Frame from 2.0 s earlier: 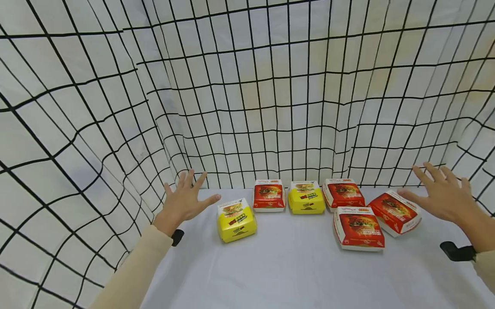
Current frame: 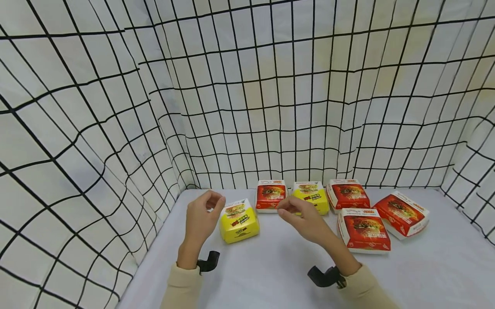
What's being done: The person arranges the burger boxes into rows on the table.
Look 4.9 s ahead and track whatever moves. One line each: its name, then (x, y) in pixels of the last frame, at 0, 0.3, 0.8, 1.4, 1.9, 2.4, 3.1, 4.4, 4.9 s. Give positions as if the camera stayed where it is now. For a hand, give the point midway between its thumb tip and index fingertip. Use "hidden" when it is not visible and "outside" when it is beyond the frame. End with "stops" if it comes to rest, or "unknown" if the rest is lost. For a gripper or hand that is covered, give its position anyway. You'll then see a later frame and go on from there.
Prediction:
yellow burger box: (239, 221) (239, 221) (239, 221) (239, 221) (239, 227) (246, 232) (257, 233) stops
left hand: (215, 198) (212, 201) (213, 205) (215, 208) (216, 215) (225, 220) (237, 220) (234, 225) (232, 224)
right hand: (267, 210) (253, 212) (248, 217) (245, 221) (245, 223) (250, 222) (260, 218) (261, 223) (260, 225)

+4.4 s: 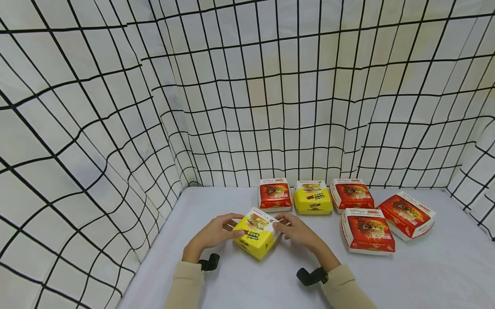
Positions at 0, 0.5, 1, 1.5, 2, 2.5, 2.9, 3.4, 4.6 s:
left hand: (236, 223) (234, 222) (232, 220) (229, 216) (228, 218) (232, 215) (235, 216) (237, 223) (236, 221)

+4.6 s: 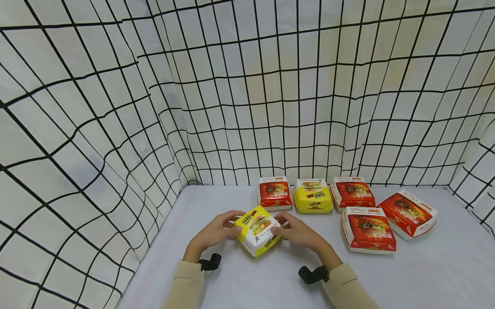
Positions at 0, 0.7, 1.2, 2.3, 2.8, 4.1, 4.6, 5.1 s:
left hand: (236, 220) (237, 217) (237, 215) (237, 217) (238, 216) (239, 216) (236, 213) (232, 206)
right hand: (262, 224) (263, 226) (265, 223) (265, 218) (265, 218) (266, 218) (269, 217) (276, 209)

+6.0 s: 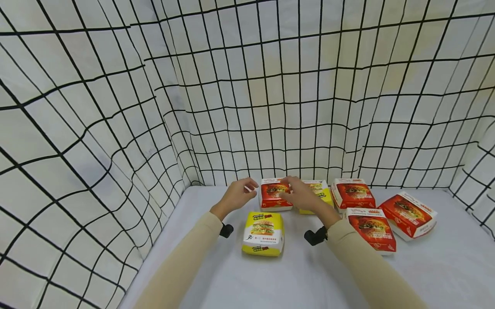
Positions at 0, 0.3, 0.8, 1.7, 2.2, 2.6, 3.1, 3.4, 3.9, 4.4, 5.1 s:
red and white burger box: (275, 195) (275, 195) (271, 195) (267, 195) stops
right hand: (270, 188) (270, 190) (267, 194) (268, 190) (265, 191) (263, 194) (264, 195) (265, 196) (265, 197) (267, 198) (268, 187)

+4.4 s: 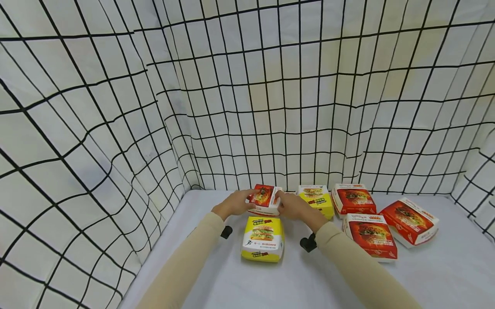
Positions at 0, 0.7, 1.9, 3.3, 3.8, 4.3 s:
right hand: (267, 202) (268, 191) (263, 197) (265, 201) (266, 197) (267, 197)

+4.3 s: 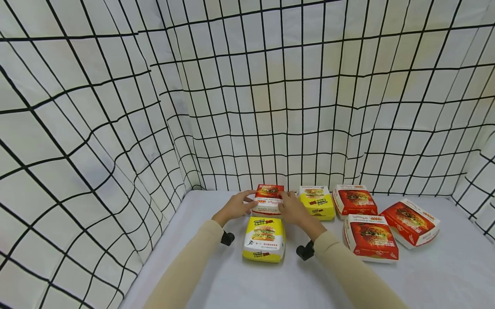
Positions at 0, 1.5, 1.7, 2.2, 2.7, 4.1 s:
left hand: (249, 196) (250, 197) (250, 197) (247, 191) (263, 188) (342, 232)
right hand: (269, 197) (270, 198) (271, 198) (272, 201) (291, 205) (371, 220)

